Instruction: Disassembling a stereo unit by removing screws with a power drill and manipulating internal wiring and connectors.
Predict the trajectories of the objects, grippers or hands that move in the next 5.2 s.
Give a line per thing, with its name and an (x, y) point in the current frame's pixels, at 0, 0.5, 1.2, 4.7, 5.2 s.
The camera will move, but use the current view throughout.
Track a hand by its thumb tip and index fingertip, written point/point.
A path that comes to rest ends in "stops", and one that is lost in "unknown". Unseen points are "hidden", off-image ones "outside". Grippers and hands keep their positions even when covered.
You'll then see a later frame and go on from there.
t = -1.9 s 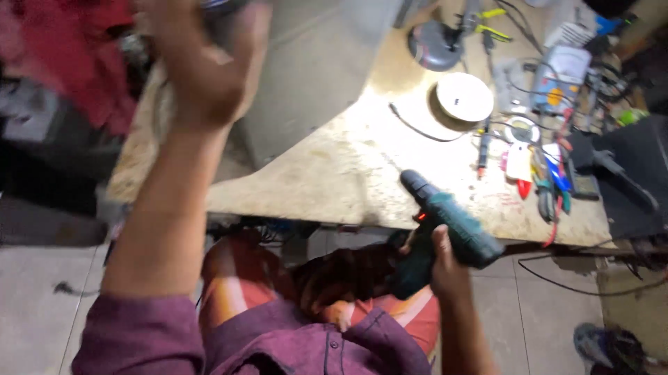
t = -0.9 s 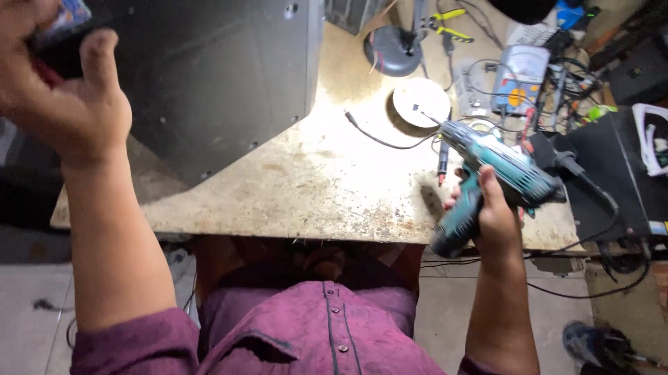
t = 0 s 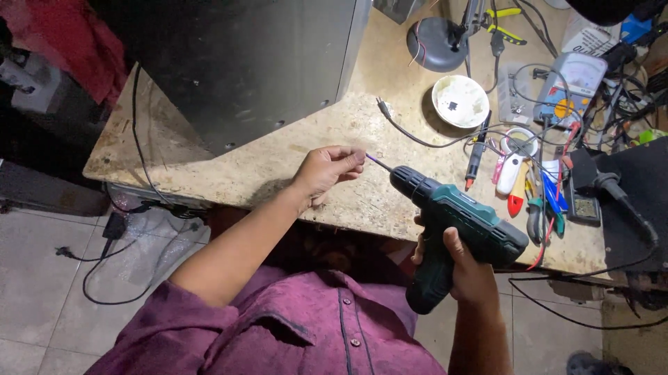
teal cordless drill: (459, 221) (449, 226) (396, 208) (399, 191) (428, 199)
black and grey stereo unit: (240, 52) (240, 52) (240, 52) (240, 52) (241, 32)
left hand: (363, 154)/(362, 153) (352, 146)/(356, 151) (343, 122)/(346, 125) (345, 7)/outside unknown
right hand: (450, 226)/(418, 230) (422, 230)/(407, 234) (413, 195)/(403, 178) (428, 191)/(413, 169) (446, 225)/(449, 181)

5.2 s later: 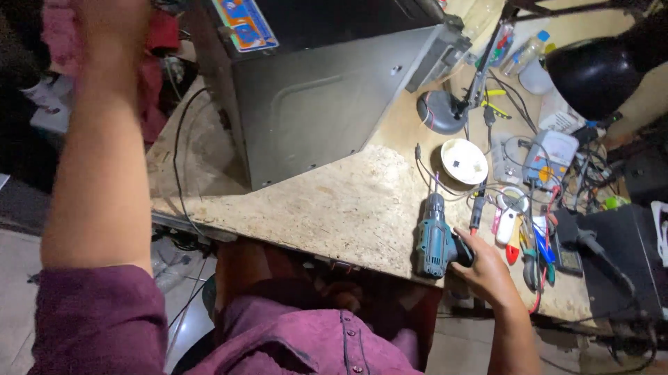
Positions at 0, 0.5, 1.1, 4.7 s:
black and grey stereo unit: (294, 86) (287, 76) (284, 72) (374, 55)
right hand: (453, 268)/(455, 228) (291, 195)/(325, 142) (291, 192)/(343, 131) (428, 107)/(425, 114)

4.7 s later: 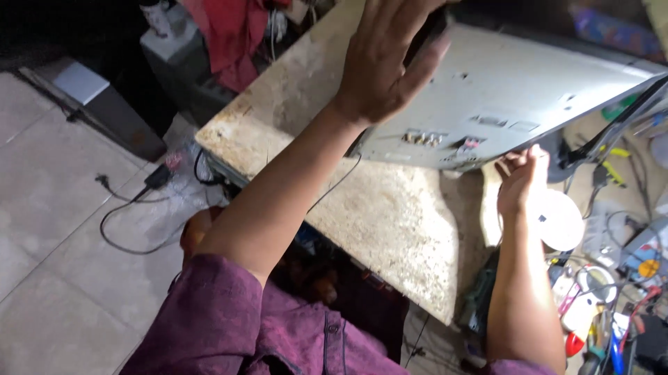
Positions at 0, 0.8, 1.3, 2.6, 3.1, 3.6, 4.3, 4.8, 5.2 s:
black and grey stereo unit: (496, 73) (485, 52) (479, 72) (492, 57) (479, 52) (471, 45) (468, 43) (457, 89) (457, 89)
black plastic speaker box: (630, 63) (630, 63) (630, 63) (630, 63) outside outside outside outside (574, 9)
left hand: (443, 41)/outside (440, 48)/outside (441, 52)/outside (432, 58)/(445, 3) (420, 63)/(442, 9) (420, 54)/(438, 3) (417, 52)/outside (419, 48)/outside (419, 45)/outside
right hand: (533, 150)/(525, 156) (516, 153)/(512, 148) (513, 152)/(506, 155) (593, 54)/(585, 72) (593, 36)/(606, 41) (651, 20)/outside outside (611, 60)/outside (616, 163)/(619, 142)

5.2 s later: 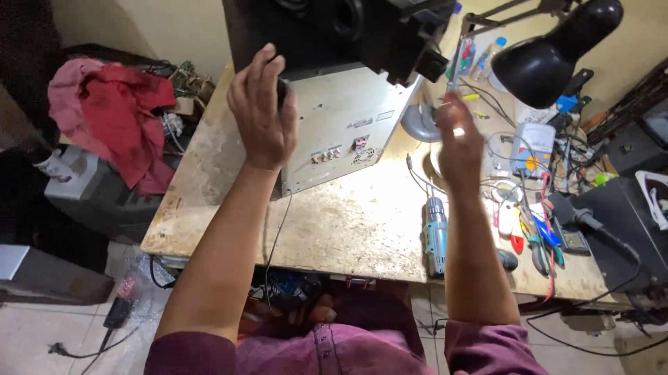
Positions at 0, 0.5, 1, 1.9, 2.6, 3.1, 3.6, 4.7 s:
black plastic speaker box: (365, 29) (365, 29) (365, 29) (378, 19) (352, 49) (367, 54) (406, 76) (406, 76)
thin red and black speaker wire: hidden (495, 74) (426, 101) hidden hidden hidden (400, 107) (396, 121)
left hand: (290, 94)/(283, 62) (290, 90)/(283, 58) (338, 86)/(306, 40) (390, 32)/outside (344, 41)/outside (356, 79)/(299, 8) unknown
right hand: (442, 108)/(445, 94) (501, 100)/(493, 97) (433, 110)/(405, 104) (410, 27)/outside (400, 69)/(395, 21) (439, 115)/(430, 96) (378, 134)/(377, 126) (383, 149)/(385, 143)

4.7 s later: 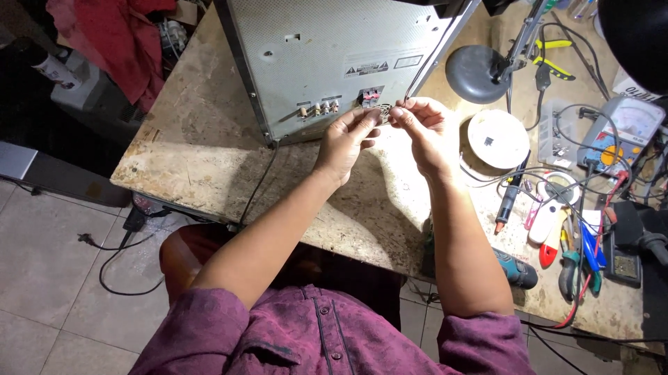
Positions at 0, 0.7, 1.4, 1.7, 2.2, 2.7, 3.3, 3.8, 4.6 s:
black plastic speaker box: (438, 5) (438, 5) (438, 5) (438, 5) (438, 5) outside outside stops
thin red and black speaker wire: (420, 71) (417, 71) (407, 77) (408, 67) (347, 108) (421, 129) (405, 75) (373, 81) (397, 74)
left hand: (376, 113)/(377, 110) (375, 120)/(380, 120) (374, 118)/(378, 121) (377, 125)/(379, 129) outside outside (380, 90)/(382, 50) (374, 169)/(381, 149) (392, 126)/(409, 96)
right hand: (394, 108)/(400, 101) (389, 112)/(393, 107) (380, 121)/(387, 115) (381, 124)/(390, 103) (457, 9)/(425, 30) (461, 18)/(444, 14) (378, 122)/(381, 122) (378, 133)/(380, 136) (371, 154)/(370, 147)

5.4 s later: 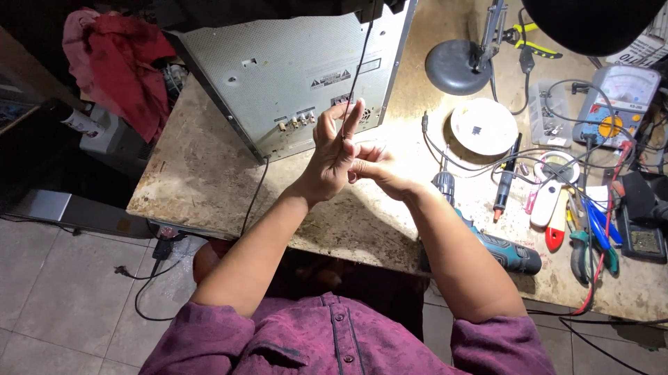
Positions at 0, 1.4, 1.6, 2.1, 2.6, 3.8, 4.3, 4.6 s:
thin red and black speaker wire: (356, 78) (353, 73) (352, 69) stops
left hand: (347, 145)/(357, 101) (340, 117)/(339, 112) (339, 114)/(336, 109) (336, 110)/(334, 103) (332, 105)/(328, 103) (338, 119)/(335, 117) (336, 116)/(332, 115) (339, 114)/(334, 115)
right hand: (342, 165)/(342, 161) (357, 126)/(358, 111) (360, 124)/(366, 106) (331, 129)/(336, 112) (327, 129)/(334, 120) (336, 129)/(335, 133) (343, 118)/(337, 122) (346, 116)/(340, 121)

